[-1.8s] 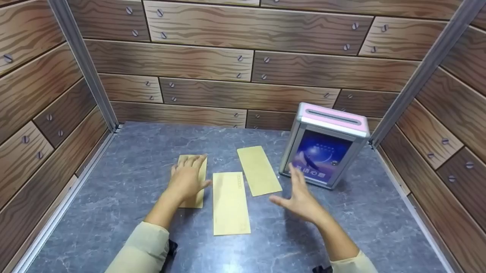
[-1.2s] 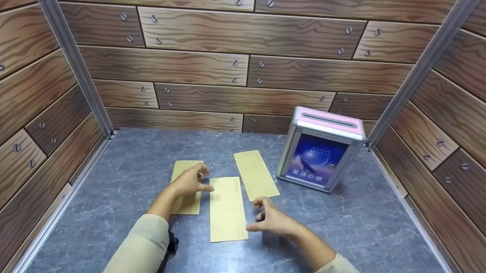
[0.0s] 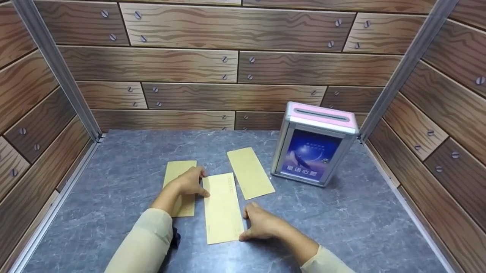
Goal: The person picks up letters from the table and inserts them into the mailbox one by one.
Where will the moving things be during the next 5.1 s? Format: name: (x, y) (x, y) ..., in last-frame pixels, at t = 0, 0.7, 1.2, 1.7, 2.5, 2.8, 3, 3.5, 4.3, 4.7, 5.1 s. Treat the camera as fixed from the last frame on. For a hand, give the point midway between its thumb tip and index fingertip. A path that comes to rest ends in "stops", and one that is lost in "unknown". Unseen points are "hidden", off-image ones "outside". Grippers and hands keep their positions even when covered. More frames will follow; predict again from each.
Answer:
tan paper envelope: (222, 207) (223, 205) (225, 201) (233, 198) (248, 191) (255, 191) (261, 192) (269, 185) (267, 181) (273, 168) (285, 140)
left hand: (216, 189) (213, 179) (216, 172) (226, 167) (240, 158) (245, 157) (250, 159) (255, 162) (256, 163) (262, 152) (270, 129)
right hand: (250, 231) (251, 233) (254, 235) (260, 233) (269, 198) (279, 174) (285, 168) (295, 164) (297, 165) (305, 155) (321, 134)

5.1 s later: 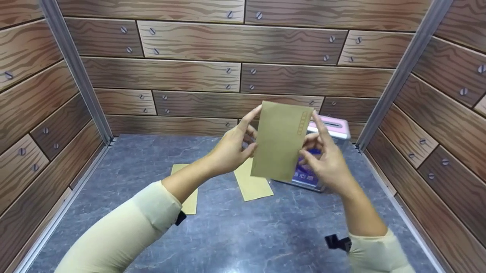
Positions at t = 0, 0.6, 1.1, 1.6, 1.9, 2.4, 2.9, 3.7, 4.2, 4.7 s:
tan paper envelope: (279, 142) (301, 114) (318, 100) (330, 98) (328, 101) (325, 105) (320, 109) (314, 115) (314, 116) (313, 120)
left hand: (266, 131) (282, 106) (298, 95) (311, 94) (311, 97) (310, 98) (309, 93) (305, 107) (303, 114) (301, 118)
right hand: (313, 137) (333, 111) (354, 103) (364, 99) (362, 102) (357, 104) (347, 104) (339, 112) (337, 119) (337, 124)

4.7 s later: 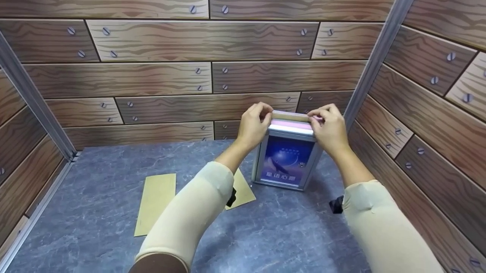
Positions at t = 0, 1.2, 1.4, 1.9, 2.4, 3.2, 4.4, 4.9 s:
tan paper envelope: (241, 189) (241, 189) (241, 189) (241, 189) (241, 189) (224, 182) (219, 185) (220, 185)
left hand: (277, 118) (230, 146) (225, 151) (217, 165) (220, 170) (220, 171) (217, 174) (216, 170)
right hand: (315, 121) (286, 156) (274, 168) (262, 187) (261, 197) (257, 200) stops

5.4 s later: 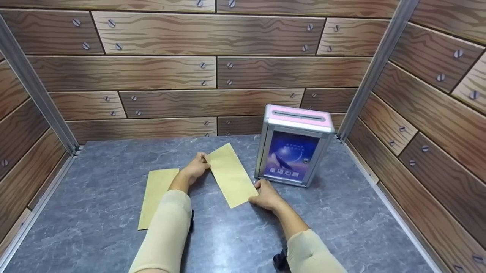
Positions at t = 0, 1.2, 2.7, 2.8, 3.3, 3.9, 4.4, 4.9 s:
tan paper envelope: (231, 175) (230, 180) (239, 195) (239, 196) (243, 196) (248, 191) (253, 185) (254, 180)
left hand: (217, 165) (217, 164) (227, 163) (228, 164) (230, 164) (234, 162) (241, 163) (244, 163)
right hand: (260, 198) (260, 208) (257, 197) (257, 191) (264, 171) (270, 164) (277, 160) (279, 160)

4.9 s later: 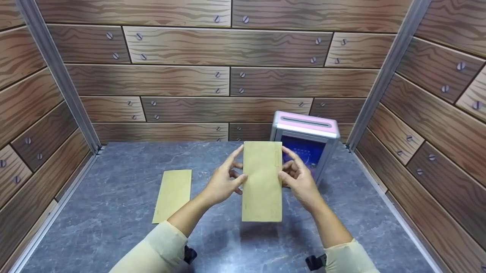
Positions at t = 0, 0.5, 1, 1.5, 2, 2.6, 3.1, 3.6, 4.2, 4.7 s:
tan paper envelope: (262, 181) (268, 178) (276, 170) (286, 157) (296, 141) (310, 118) (318, 100) (318, 104) (315, 111) (314, 113)
left hand: (253, 164) (258, 162) (265, 156) (274, 147) (283, 132) (294, 110) (300, 95) (302, 97) (302, 103) (300, 104)
right hand: (286, 163) (293, 164) (302, 161) (313, 151) (324, 138) (339, 118) (347, 105) (344, 106) stops

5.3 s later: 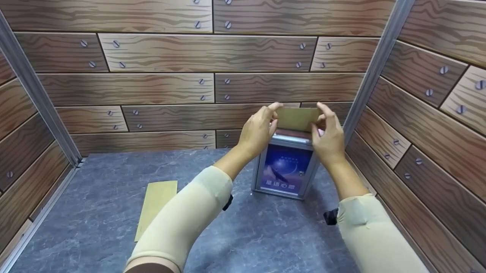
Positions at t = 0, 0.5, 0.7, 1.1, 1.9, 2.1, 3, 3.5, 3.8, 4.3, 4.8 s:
left hand: (284, 117) (283, 122) (283, 123) (281, 125) (270, 129) (265, 132) (223, 151) (189, 172) (176, 180) (168, 184) (166, 188)
right hand: (321, 119) (319, 124) (318, 127) (317, 129) (312, 133) (308, 132) (272, 151) (236, 183) (215, 204) (196, 215) (188, 222)

